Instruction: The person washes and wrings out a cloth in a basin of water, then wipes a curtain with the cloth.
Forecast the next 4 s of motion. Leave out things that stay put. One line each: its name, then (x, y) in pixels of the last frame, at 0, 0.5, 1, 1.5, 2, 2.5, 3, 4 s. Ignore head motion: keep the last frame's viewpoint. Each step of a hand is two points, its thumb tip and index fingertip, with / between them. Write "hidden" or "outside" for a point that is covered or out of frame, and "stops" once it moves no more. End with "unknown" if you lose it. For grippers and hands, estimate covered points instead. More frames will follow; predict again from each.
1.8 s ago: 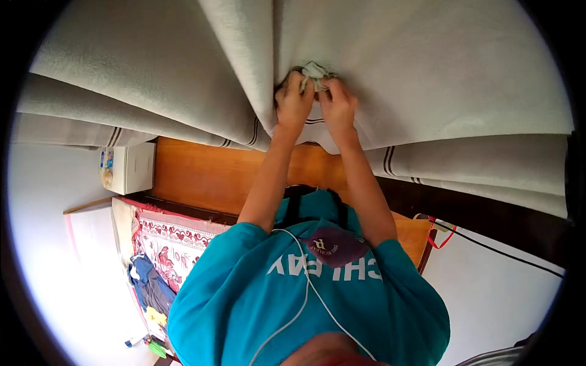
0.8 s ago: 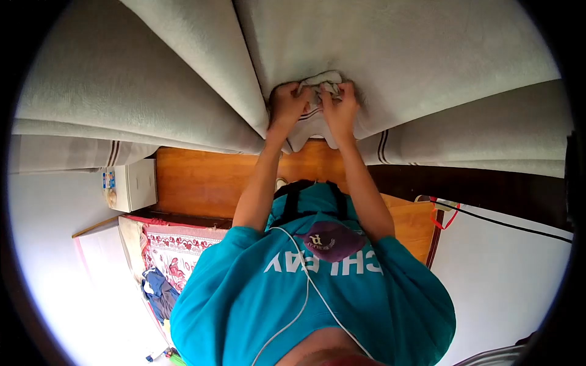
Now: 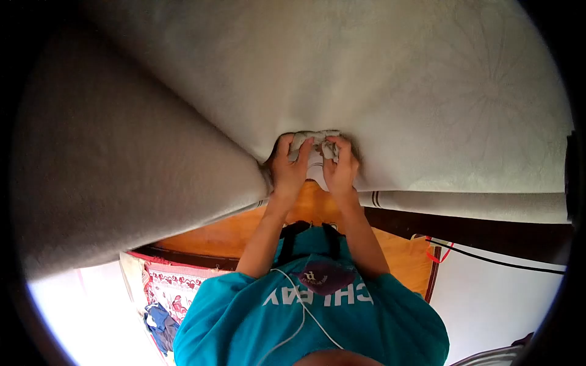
small pale grey cloth: (316, 141) (345, 135) (351, 143) (349, 145) (335, 138) (348, 132) (358, 130) (326, 119)
grey curtain with striped hem: (298, 101) (314, 110) (326, 115) (334, 123) (329, 119) (330, 115) (334, 113) (310, 59)
left hand: (309, 140)/(303, 141) (337, 140)/(326, 134) (342, 146)/(337, 134) (335, 145)/(332, 136) (326, 155)/(341, 143) (339, 147)/(344, 142) (347, 146)/(354, 140) (319, 125)/(322, 125)
right hand: (324, 151)/(331, 136) (349, 146)/(357, 132) (348, 150)/(356, 135) (351, 172)/(348, 156) (346, 152)/(342, 145) (357, 145)/(359, 136) (370, 142)/(374, 137) (339, 131)/(344, 121)

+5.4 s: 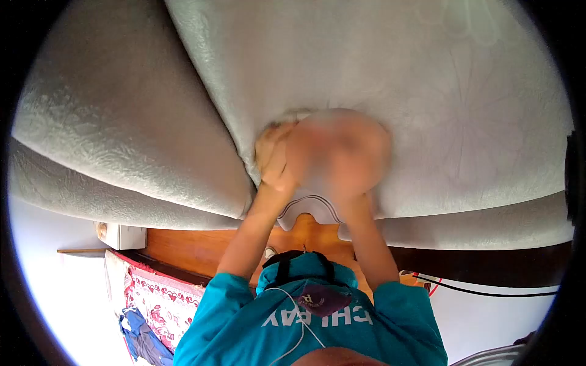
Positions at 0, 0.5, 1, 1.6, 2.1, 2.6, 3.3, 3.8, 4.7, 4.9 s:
small pale grey cloth: (307, 119) (365, 114) (346, 199) (279, 228) (355, 179) (302, 122) (278, 124) (234, 131) (316, 140) (355, 98)
grey curtain with striped hem: (302, 101) (311, 100) (297, 134) (303, 171) (295, 151) (272, 113) (251, 87) (224, 97) (277, 100) (296, 81)
left hand: (304, 135)/(307, 136) (371, 139)/(377, 134) (333, 223)/(342, 211) (276, 235)/(274, 242) (341, 193)/(350, 189) (294, 136)/(296, 137) (275, 135)/(274, 134) (234, 143)/(232, 144) (313, 147)/(313, 144) (346, 120)/(351, 113)
right hand: (327, 139)/(328, 137) (376, 150)/(377, 145) (348, 206)/(350, 210) (289, 253)/(286, 244) (364, 198)/(365, 193) (315, 142)/(311, 135) (290, 138)/(285, 130) (248, 146)/(236, 140) (322, 145)/(323, 145) (367, 118)/(365, 116)

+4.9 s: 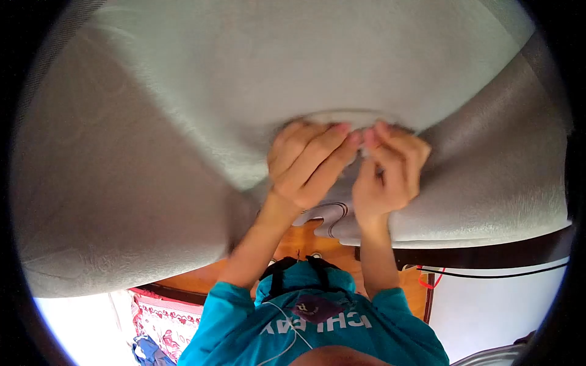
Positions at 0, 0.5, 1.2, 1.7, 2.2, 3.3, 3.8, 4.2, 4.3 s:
small pale grey cloth: (353, 123) (358, 136) (258, 213) (159, 162) (154, 148) (177, 135) (153, 190) (117, 216) (109, 212)
grey curtain with striped hem: (293, 110) (302, 121) (245, 169) (160, 141) (162, 123) (158, 133) (152, 152) (115, 164) (114, 161)
left hand: (345, 144)/(351, 140) (348, 157)/(354, 149) (261, 228)/(260, 228) (161, 181)/(154, 181) (161, 164)/(154, 168) (177, 154)/(170, 155) (158, 208)/(150, 207) (128, 237)/(116, 232) (119, 226)/(108, 226)
right hand: (365, 139)/(364, 140) (365, 148)/(367, 149) (274, 220)/(272, 222) (177, 177)/(165, 177) (170, 166)/(158, 162) (198, 149)/(185, 149) (171, 196)/(159, 196) (130, 229)/(116, 228) (121, 223)/(108, 226)

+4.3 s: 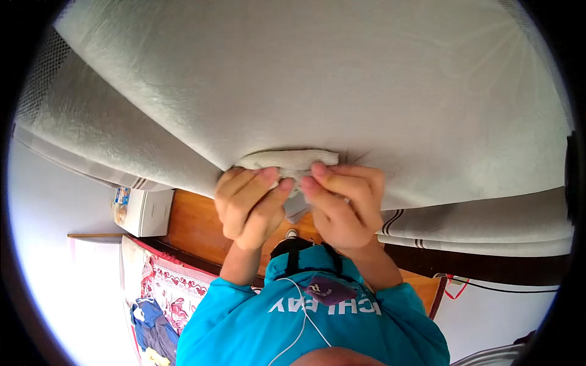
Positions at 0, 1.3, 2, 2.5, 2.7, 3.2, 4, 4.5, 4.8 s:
small pale grey cloth: (291, 164) (288, 93) (313, 208) (364, 256) (358, 266) (320, 246) (354, 244) (414, 169) (413, 151)
grey curtain with striped hem: (320, 105) (338, 86) (352, 139) (407, 197) (409, 213) (398, 211) (413, 184) (427, 141) (405, 123)
left hand: (291, 184)/(287, 182) (273, 109)/(279, 105) (301, 215)/(299, 169) (343, 254)/(356, 229) (354, 277)/(353, 248) (326, 247)/(317, 230) (345, 242)/(357, 232) (391, 160)/(410, 158) (389, 172)/(403, 162)
right hand: (306, 182)/(305, 183) (296, 112)/(295, 106) (333, 219)/(333, 220) (367, 264)/(373, 253) (353, 275)/(360, 257) (351, 279)/(359, 267) (352, 243)/(365, 234) (426, 179)/(435, 171) (406, 168)/(413, 154)

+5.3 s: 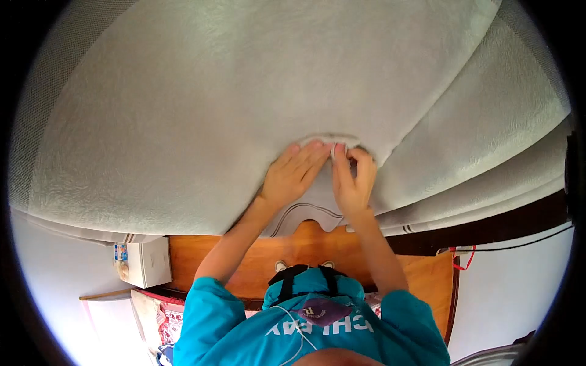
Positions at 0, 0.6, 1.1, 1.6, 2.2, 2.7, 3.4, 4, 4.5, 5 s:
small pale grey cloth: (331, 144) (333, 155) (322, 154) (265, 152) (234, 154) (211, 151) (209, 164) (256, 150) (305, 141) (327, 180)
grey curtain with striped hem: (298, 110) (297, 107) (279, 112) (265, 108) (277, 97) (265, 86) (275, 111) (275, 124) (259, 129) (281, 144)
left hand: (309, 162)/(321, 149) (315, 169)/(323, 159) (304, 174)/(312, 163) (247, 172)/(254, 161) (223, 174)/(227, 158) (201, 164)/(202, 151) (203, 176)/(204, 163) (240, 170)/(240, 153) (289, 169)/(296, 147) (308, 204)/(321, 186)
right hand: (335, 159)/(333, 144) (332, 172)/(337, 154) (322, 176)/(320, 154) (266, 168)/(256, 153) (238, 172)/(228, 156) (212, 170)/(203, 154) (209, 177)/(200, 164) (251, 169)/(247, 152) (293, 167)/(297, 140) (325, 191)/(324, 178)

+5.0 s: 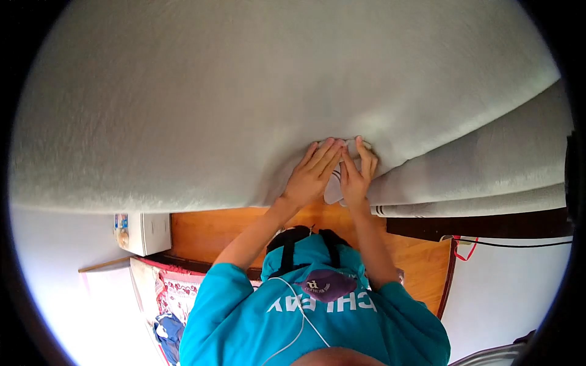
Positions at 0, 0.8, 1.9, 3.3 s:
small pale grey cloth: (348, 147) hidden (423, 203) hidden
grey curtain with striped hem: (302, 105) (391, 143) (429, 155) (497, 184)
left hand: (326, 171)/(341, 153) (325, 220)/(317, 203) (432, 191)/(426, 189) (479, 208)/(477, 195)
right hand: (345, 159)/(346, 145) (300, 230)/(303, 214) (407, 209)/(436, 194) (460, 208)/(473, 201)

